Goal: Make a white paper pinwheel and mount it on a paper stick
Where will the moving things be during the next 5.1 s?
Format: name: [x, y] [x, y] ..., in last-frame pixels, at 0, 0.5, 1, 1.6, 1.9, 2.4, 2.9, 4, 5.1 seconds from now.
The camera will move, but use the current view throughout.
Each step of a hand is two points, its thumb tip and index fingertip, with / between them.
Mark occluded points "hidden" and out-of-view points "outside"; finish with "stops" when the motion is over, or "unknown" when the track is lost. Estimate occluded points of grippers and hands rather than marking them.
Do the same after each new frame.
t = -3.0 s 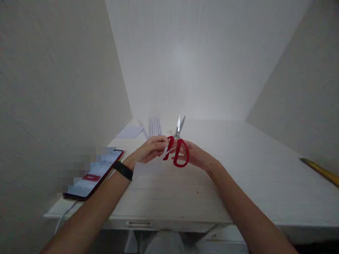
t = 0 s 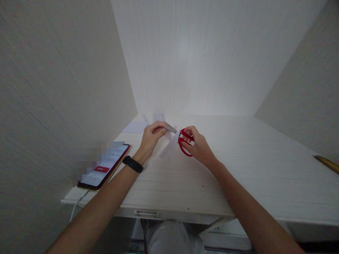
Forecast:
right hand: [181, 142]/[184, 134] [182, 142]/[184, 133] [183, 142]/[184, 133] [183, 142]/[185, 133] [182, 142]/[186, 133] [182, 141]/[186, 133] [183, 141]/[185, 133] [185, 142]/[185, 133] [182, 137]/[191, 131]

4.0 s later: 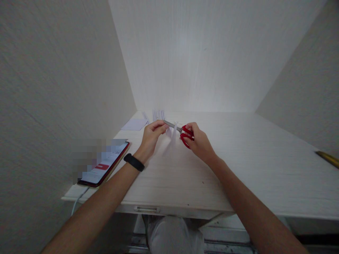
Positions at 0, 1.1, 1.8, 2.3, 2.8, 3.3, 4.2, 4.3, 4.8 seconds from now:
right hand: [185, 138]/[186, 130] [182, 133]/[191, 127] [180, 137]/[189, 133] [180, 139]/[187, 135] stops

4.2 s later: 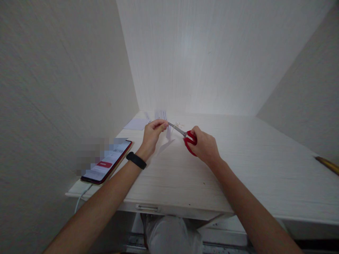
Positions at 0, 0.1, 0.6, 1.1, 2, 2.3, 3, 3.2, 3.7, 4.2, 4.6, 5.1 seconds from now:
red-handled scissors: [186, 136] [186, 136] [187, 137] [187, 138] [189, 140] [190, 142] [192, 142] [192, 142] [194, 145] stops
creased white paper square: [167, 140] [167, 140] [167, 140] [167, 141] [173, 140] [175, 143] [177, 149] [178, 150] [181, 149] [184, 157] stops
left hand: [169, 123]/[168, 125] [169, 123]/[168, 125] [169, 124]/[169, 125] [170, 124]/[169, 126] [174, 127]/[173, 128] [175, 131]/[174, 131] [175, 135]/[176, 133] [175, 135]/[176, 134] [178, 135]/[175, 137] [181, 141]/[181, 144] [180, 142]/[179, 146] [183, 146]/[182, 147]
right hand: [188, 140]/[191, 136] [188, 140]/[191, 136] [188, 141]/[191, 137] [189, 141]/[192, 138] [192, 143]/[193, 140] [193, 143]/[191, 141] [191, 144]/[189, 141] [193, 143]/[189, 141] [201, 135]/[192, 131] [182, 141]/[181, 139] [184, 141]/[183, 141] [185, 139]/[184, 140]

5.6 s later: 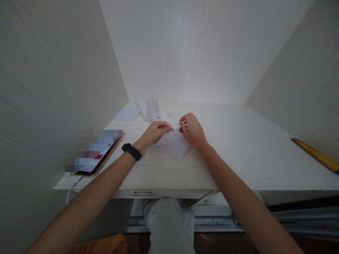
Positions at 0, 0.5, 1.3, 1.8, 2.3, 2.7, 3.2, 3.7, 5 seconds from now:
creased white paper square: [174, 145] [169, 133] [177, 138] [173, 146] stops
left hand: [173, 129]/[172, 132] [165, 120]/[164, 122] [172, 133]/[173, 130] [174, 131]/[173, 133] [173, 129]/[172, 131] [173, 129]/[172, 130] [174, 128]/[173, 130] [172, 128]/[173, 130] [176, 129]/[174, 131]
right hand: [182, 122]/[180, 124] [183, 125]/[184, 126] [184, 123]/[182, 123] [176, 128]/[174, 129] [177, 126]/[175, 126] [177, 127]/[174, 128] [176, 127]/[174, 128] [175, 127]/[173, 129] [175, 127]/[176, 128]

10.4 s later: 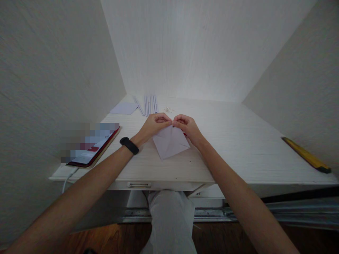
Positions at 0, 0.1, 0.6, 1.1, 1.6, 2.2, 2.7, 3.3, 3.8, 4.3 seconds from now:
red-handled scissors: [184, 133] [184, 133] [184, 133] [184, 133] [184, 133] [184, 133] [184, 133] [184, 133] [177, 125] [181, 107]
creased white paper square: [170, 143] [169, 141] [169, 141] [171, 142] [170, 142] [171, 141] [170, 142] [168, 139] [160, 130] [165, 128]
left hand: [174, 123]/[171, 124] [174, 124]/[172, 123] [172, 123]/[169, 118] [172, 124]/[169, 118] [173, 124]/[171, 119] [173, 123]/[171, 121] [174, 123]/[171, 124] [172, 122]/[172, 123] [163, 113]/[163, 112] [174, 110]/[172, 110]
right hand: [171, 122]/[175, 123] [172, 122]/[175, 123] [172, 122]/[173, 124] [172, 122]/[174, 123] [172, 122]/[175, 124] [173, 120]/[174, 123] [173, 121]/[174, 124] [180, 118]/[177, 117] [182, 127]/[183, 126] [182, 112]/[184, 108]

